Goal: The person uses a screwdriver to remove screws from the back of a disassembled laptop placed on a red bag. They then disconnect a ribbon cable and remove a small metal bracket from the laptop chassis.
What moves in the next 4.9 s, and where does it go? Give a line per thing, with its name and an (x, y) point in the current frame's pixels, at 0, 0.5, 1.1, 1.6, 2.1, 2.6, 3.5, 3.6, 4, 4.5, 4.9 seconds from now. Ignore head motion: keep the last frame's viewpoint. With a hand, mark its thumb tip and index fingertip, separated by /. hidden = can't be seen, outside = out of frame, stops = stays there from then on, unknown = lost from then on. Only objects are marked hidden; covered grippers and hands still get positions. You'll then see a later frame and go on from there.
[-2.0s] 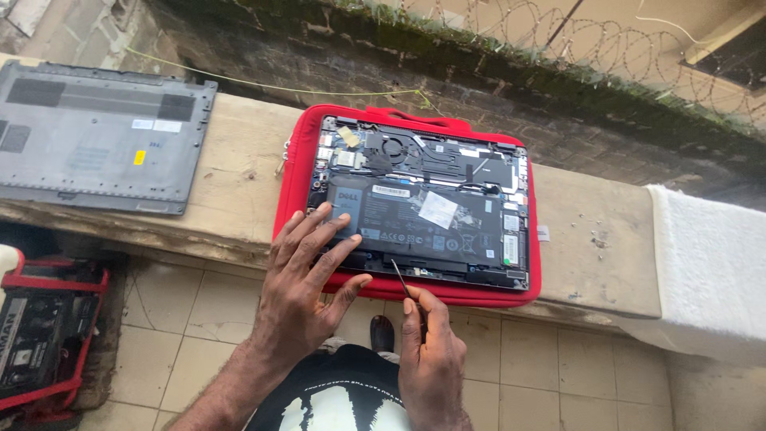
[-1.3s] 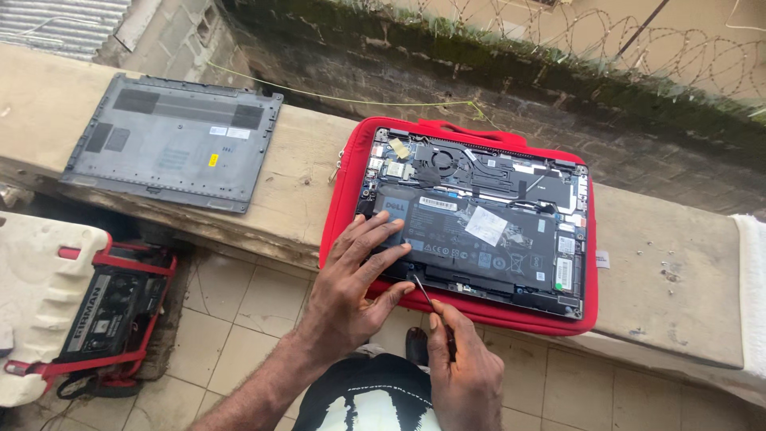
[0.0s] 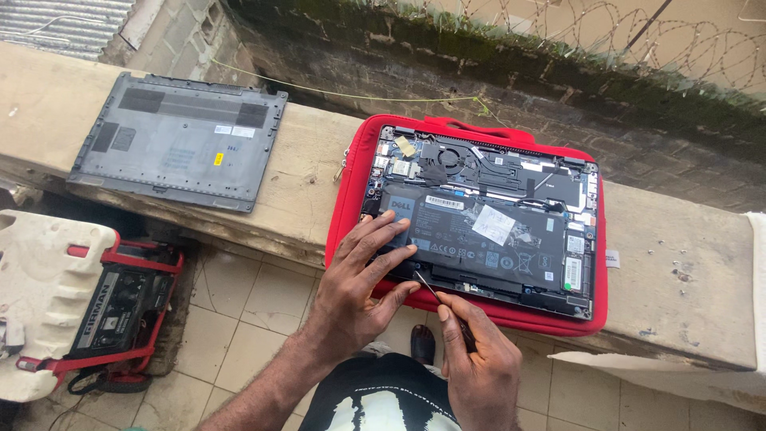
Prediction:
thin black screwdriver: (445, 308) (445, 308) (447, 308) (450, 306) (457, 303) (449, 304) (467, 315) (466, 314) (481, 303) (435, 322) (434, 314)
right hand: (446, 317)/(442, 293) (445, 315)/(444, 299) (447, 313)/(447, 298) (448, 309)/(446, 293) (456, 306)/(450, 294) (445, 307)/(442, 295) (464, 316)/(464, 300) (462, 318)/(462, 305) (471, 311)/(476, 273) (424, 320)/(427, 282) (419, 314)/(422, 282)

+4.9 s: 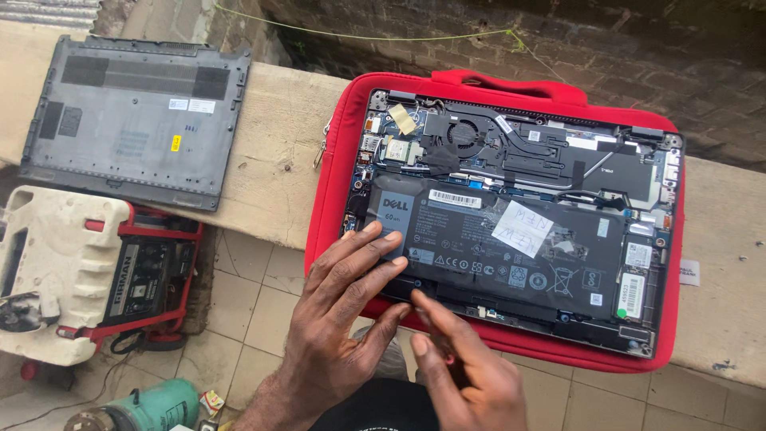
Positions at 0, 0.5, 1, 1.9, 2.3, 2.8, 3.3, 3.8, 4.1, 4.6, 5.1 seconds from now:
thin black screwdriver: (443, 347) (529, 345) (529, 341) (569, 346) (574, 343) (615, 345) (655, 344) (623, 246) (485, 229) (558, 213) (493, 199)
left hand: (406, 312)/(400, 261) (389, 313)/(394, 296) (404, 299)/(397, 271) (512, 328)/(519, 283) (517, 331)/(523, 285) (517, 330)/(524, 284) (522, 322)/(524, 272) (476, 274)/(467, 208) (461, 285)/(446, 206) (217, 178)/(192, 144) (91, 183)/(59, 188)
right hand: (423, 347)/(427, 303) (520, 359)/(511, 313) (530, 360)/(523, 334) (568, 355)/(549, 343) (573, 351)/(551, 349) (617, 359)/(587, 358) (646, 328)/(618, 343) (611, 229)/(610, 226) (469, 224)/(471, 208) (540, 213)/(540, 207) (492, 214)/(492, 207)

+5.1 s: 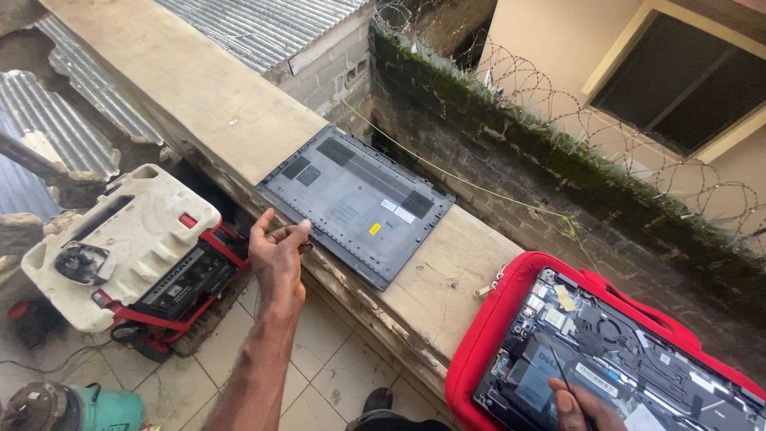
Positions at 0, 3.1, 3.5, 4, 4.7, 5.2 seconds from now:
thin black screwdriver: (566, 383) outside outside outside outside outside
grey laptop back cover: (356, 205) (356, 205) (356, 205) (356, 205) (377, 222) (389, 233)
left hand: (308, 223)/(275, 211) (451, 294)/(448, 270) (558, 369)/(561, 329) (445, 295)/(432, 258) (390, 311)/(415, 280) (385, 317)/(417, 304)
right hand: (563, 397)/(560, 389) outside outside outside outside/(737, 430) outside

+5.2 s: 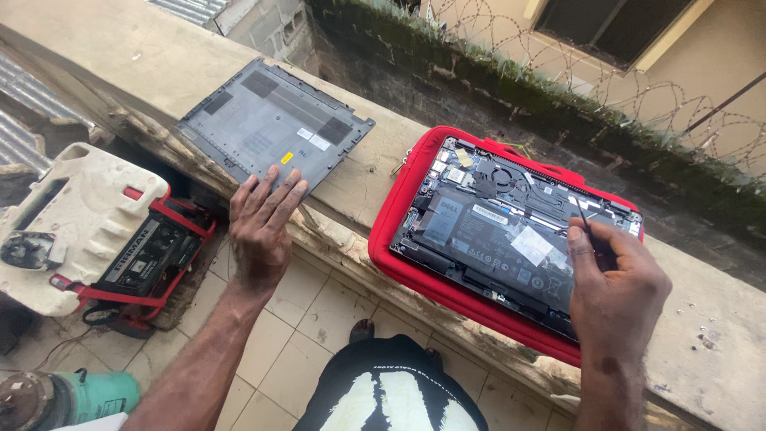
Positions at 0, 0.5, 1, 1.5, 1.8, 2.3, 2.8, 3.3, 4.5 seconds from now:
thin black screwdriver: (586, 227) (671, 263) (670, 257) (639, 197) (590, 181) (553, 169) (596, 168) (591, 314) (522, 342)
Dell laptop with exposed internals: (517, 239) (517, 239) (517, 239) (517, 239) (517, 239) (520, 251) (561, 260) (512, 242) (509, 234)
grey laptop back cover: (275, 129) (363, 133) (319, 112) (303, 120) (300, 133) stops
left hand: (279, 202)/(305, 184) (343, 239)/(375, 228) (314, 195)/(345, 182) (312, 199)/(335, 175) (314, 221)/(331, 193) (439, 310)/(433, 287) (425, 264)/(428, 247) (479, 149)/(494, 145) (537, 177)/(556, 170)
right hand: (576, 232)/(580, 221) (638, 245)/(636, 232) (653, 250)/(648, 229) (632, 198)/(620, 184) (587, 184)/(572, 171) (549, 178)/(532, 175) (584, 182)/(555, 189) (571, 308)/(546, 285) (510, 328)/(479, 317)

